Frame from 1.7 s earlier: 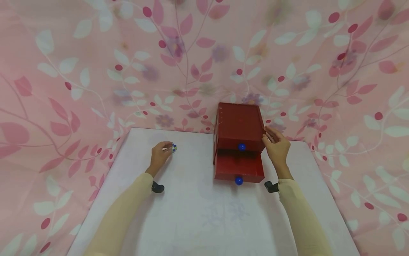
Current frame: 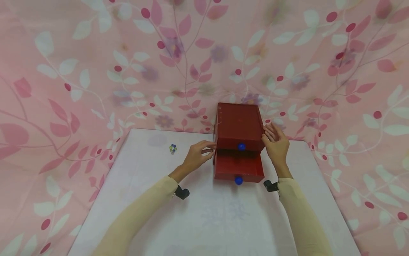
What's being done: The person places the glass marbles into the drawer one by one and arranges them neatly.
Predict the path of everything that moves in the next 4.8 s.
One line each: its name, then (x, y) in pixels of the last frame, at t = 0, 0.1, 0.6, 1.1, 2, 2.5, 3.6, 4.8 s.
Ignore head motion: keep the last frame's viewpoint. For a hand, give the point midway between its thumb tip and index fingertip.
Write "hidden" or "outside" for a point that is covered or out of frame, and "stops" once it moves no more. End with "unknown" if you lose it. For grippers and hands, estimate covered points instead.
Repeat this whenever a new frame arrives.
clear glass marble: (213, 150) (214, 151) (222, 155) (229, 161) hidden hidden hidden hidden
left hand: (213, 150) (214, 150) (223, 154) (230, 160) (232, 163) (231, 165) (233, 164) (221, 155)

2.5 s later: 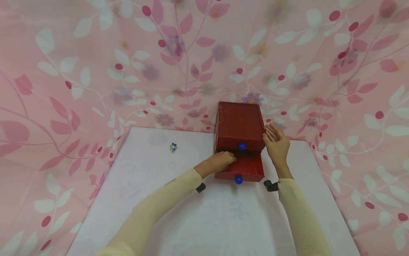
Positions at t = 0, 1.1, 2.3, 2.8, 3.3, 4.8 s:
left hand: (231, 164) (233, 164) (222, 154) (203, 157) (183, 157) (171, 153)

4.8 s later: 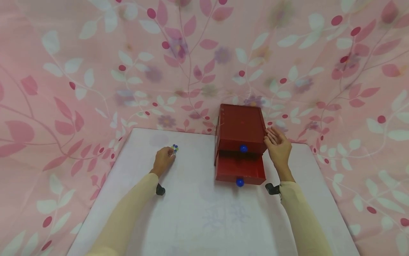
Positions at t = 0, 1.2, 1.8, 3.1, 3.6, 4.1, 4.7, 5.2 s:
pale glass marble: (174, 152) (174, 151) (179, 151) (199, 148) (207, 150) (217, 152) (228, 158) (236, 163)
left hand: (172, 154) (172, 153) (178, 151) (198, 148) (206, 150) (215, 153) (228, 159) (237, 163)

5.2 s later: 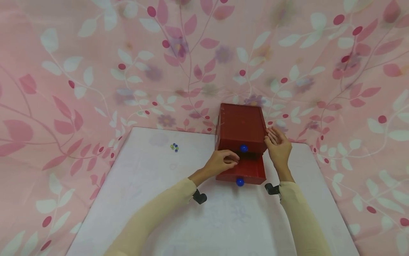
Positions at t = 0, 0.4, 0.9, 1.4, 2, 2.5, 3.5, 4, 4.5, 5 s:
left hand: (237, 163) (238, 164) (237, 167) (235, 168) (236, 167) (236, 167) (237, 166) (228, 161) (214, 156) (196, 154)

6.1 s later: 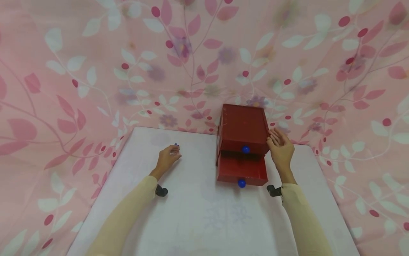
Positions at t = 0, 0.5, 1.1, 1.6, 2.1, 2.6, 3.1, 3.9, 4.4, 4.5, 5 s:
dark blue glass marble: (178, 150) (178, 150) (178, 150) (178, 150) (177, 150) (177, 149) (179, 151) (188, 152) (193, 152) (194, 151) (199, 151)
left hand: (178, 152) (176, 150) (177, 150) (176, 149) (176, 149) (176, 150) (178, 152) (186, 153) (191, 152) (191, 152) (197, 151)

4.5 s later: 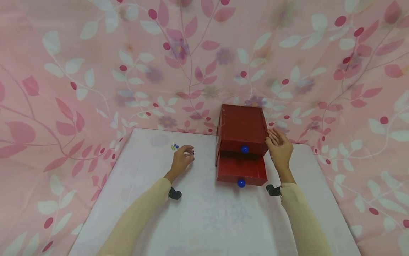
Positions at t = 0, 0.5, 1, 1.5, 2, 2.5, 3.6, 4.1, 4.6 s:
dark blue glass marble: (193, 152) (198, 151) (206, 150) (215, 154) (221, 158) (228, 160) (237, 164) (238, 167) (238, 168)
left hand: (191, 153) (196, 151) (205, 149) (213, 153) (221, 156) (227, 159) (239, 164) (240, 166) (239, 170)

